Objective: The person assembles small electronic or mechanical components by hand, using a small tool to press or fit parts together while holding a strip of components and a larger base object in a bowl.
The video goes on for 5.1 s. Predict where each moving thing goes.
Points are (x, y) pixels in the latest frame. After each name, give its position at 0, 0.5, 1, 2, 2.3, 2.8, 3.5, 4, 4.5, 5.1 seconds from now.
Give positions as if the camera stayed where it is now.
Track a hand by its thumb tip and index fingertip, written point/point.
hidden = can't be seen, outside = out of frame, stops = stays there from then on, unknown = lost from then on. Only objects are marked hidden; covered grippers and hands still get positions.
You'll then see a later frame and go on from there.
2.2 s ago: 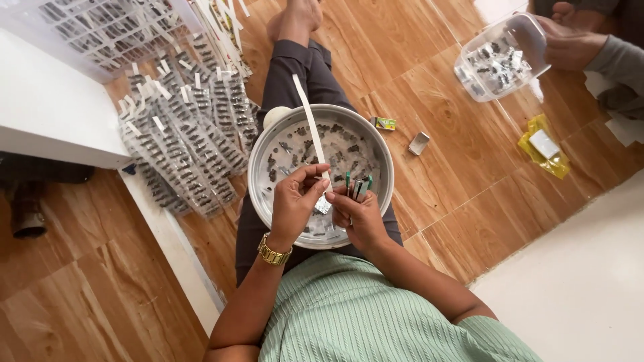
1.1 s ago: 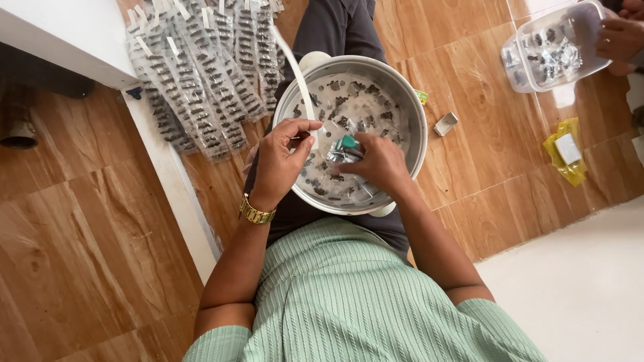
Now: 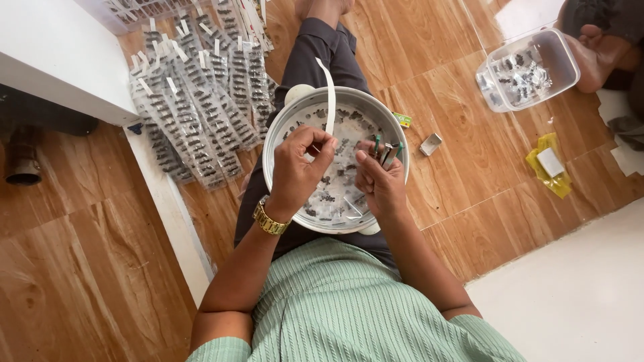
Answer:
long white paper strip: (331, 97) (341, 103) (338, 64) (358, 90) (355, 78) (353, 93) (344, 109) (351, 112) (358, 91) (355, 98)
small green stapler: (386, 152) (361, 182) (406, 149) (405, 129) (400, 130) (393, 132) (389, 141) (369, 156) (365, 158) (363, 160)
small clear packet of dark pieces: (346, 153) (351, 144) (353, 155) (362, 155) (361, 156) (358, 158) (347, 159) (350, 166) stops
left hand: (334, 140)/(333, 146) (345, 144)/(344, 152) (338, 136)/(358, 128) (358, 151)/(356, 143) (356, 149)/(355, 147) (351, 153)/(347, 153) (343, 156)/(341, 157) (352, 162)/(348, 162) (356, 165)/(350, 163) (357, 168)/(351, 166)
right hand: (360, 153)/(360, 147) (343, 168)/(349, 155) (370, 151)/(370, 150) (362, 134)/(365, 130) (360, 136)/(362, 131) (356, 140)/(358, 139) (400, 138)/(378, 138) (370, 166)/(362, 147) (362, 170)/(363, 149) (362, 168)/(362, 151)

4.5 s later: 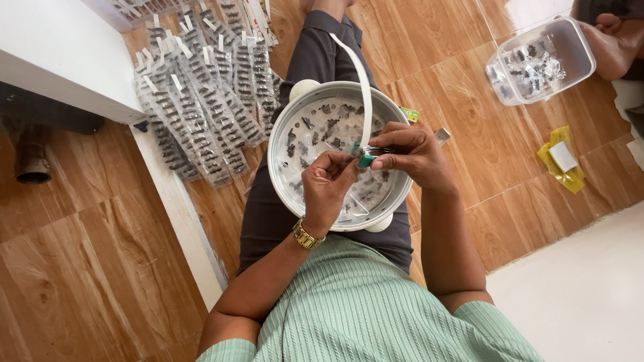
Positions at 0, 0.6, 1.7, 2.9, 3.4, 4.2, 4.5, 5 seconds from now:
long white paper strip: (364, 85) (361, 93) (344, 97) (305, 87) (352, 98) (330, 103) (258, 106) (234, 146)
small green stapler: (371, 155) (369, 157) (366, 174) (356, 152) (388, 135) (363, 146) (319, 155) (293, 176)
small clear packet of dark pieces: (355, 161) (354, 163) (343, 168) (322, 164) (357, 166) (326, 172) (258, 165) (253, 178)
left hand: (362, 162)/(356, 160) (363, 165)/(357, 163) (349, 142)/(353, 145) (301, 138)/(301, 126) (60, 248)/(22, 216) (317, 158)/(319, 158) (242, 157)/(250, 154) (238, 177)/(251, 166)
right hand: (369, 167)/(369, 145) (369, 165)/(368, 148) (358, 186)/(357, 167) (333, 173)/(340, 169) (361, 154)/(367, 152) (332, 165)/(337, 157) (315, 176)/(313, 160) (287, 193)/(291, 172)

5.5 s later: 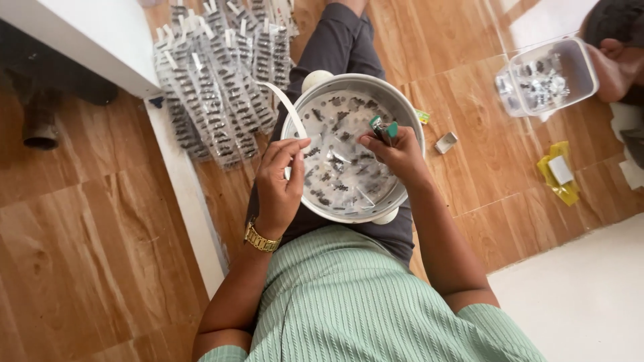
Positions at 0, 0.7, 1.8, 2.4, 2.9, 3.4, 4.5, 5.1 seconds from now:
long white paper strip: (290, 108) (353, 87) (356, 44) (401, 38) (407, 43) (426, 48) (430, 36) (391, 20)
small green stapler: (384, 131) (429, 143) (449, 135) (447, 104) (446, 106) (451, 99) (441, 101) (423, 90)
small clear packet of dark pieces: (310, 152) (362, 131) (373, 116) (394, 127) (390, 129) (392, 127) (386, 124) (390, 136)
small clear packet of dark pieces: hidden (382, 142) (396, 117) (398, 114) (389, 122) (390, 116) (382, 117) (390, 118)
left hand: (299, 152)/(310, 140) (360, 127)/(365, 124) (374, 110)/(376, 107) (387, 126)/(389, 101) (383, 120)/(386, 109) (375, 112)/(389, 103) (401, 119)/(391, 113) (391, 120)/(392, 119)
right hand: (362, 141)/(364, 142) (392, 153)/(391, 147) (409, 114)/(412, 115) (405, 122)/(414, 120) (396, 119)/(409, 123) (396, 108)/(409, 109) (403, 104)/(407, 103) (394, 102)/(402, 102)

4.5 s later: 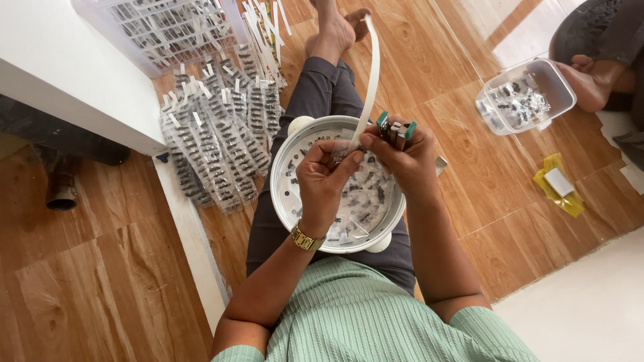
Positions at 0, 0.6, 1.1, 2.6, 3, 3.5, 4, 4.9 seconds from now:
long white paper strip: (373, 80) (339, 72) (366, 90) (372, 94) (368, 91) (376, 98) (379, 97) (382, 109)
small green stapler: (395, 132) (378, 124) (399, 121) (406, 150) (400, 159) (403, 153) stops
small clear packet of dark pieces: (349, 157) (355, 167) (363, 161) (373, 167) (368, 173) (374, 174) (375, 175) (370, 179)
small clear packet of dark pieces: (345, 151) (353, 152) (355, 141) (368, 160) (363, 165) (367, 167) (370, 170) (370, 173)
left hand: (360, 152)/(352, 147) (353, 153)/(354, 152) (379, 168)/(370, 156) (383, 175)/(380, 153) (382, 176)/(373, 155) (378, 184)/(365, 153) (362, 168)/(366, 161) (374, 173)/(371, 172)
right hand: (363, 138)/(366, 137) (355, 137)/(362, 136) (362, 126)/(372, 136) (374, 152)/(387, 157) (368, 162)/(383, 166) (372, 161)/(385, 164) (370, 158)/(381, 160) (371, 159)/(384, 166)

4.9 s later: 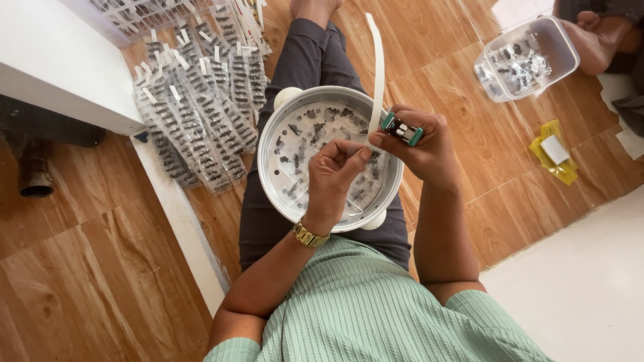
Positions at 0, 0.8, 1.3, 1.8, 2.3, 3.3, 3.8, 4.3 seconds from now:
long white paper strip: (379, 78) (367, 108) (365, 101) (377, 76) (374, 79) (308, 93) (317, 96) (314, 116)
small green stapler: (401, 129) (402, 124) (384, 148) (378, 156) (377, 156) (362, 144) (374, 156) (392, 154)
small clear packet of dark pieces: (366, 158) (365, 160) (363, 163) (363, 164) (363, 165) (315, 168) hidden hidden
small clear packet of dark pieces: (366, 151) (369, 149) (363, 153) (360, 153) (360, 155) (317, 157) hidden hidden
left hand: (370, 151)/(367, 150) (369, 150)/(363, 150) (366, 156)/(360, 156) (366, 161)/(360, 159) (379, 178)/(359, 137) (310, 147)/(314, 146) (316, 172)/(326, 159) (320, 177)/(325, 163)
right hand: (368, 136)/(382, 142) (404, 140)/(393, 122) (387, 161)/(374, 142) (375, 168)/(373, 149) (374, 169)/(374, 149) (364, 162)/(371, 153) (369, 172)/(387, 159) (413, 161)/(402, 153)

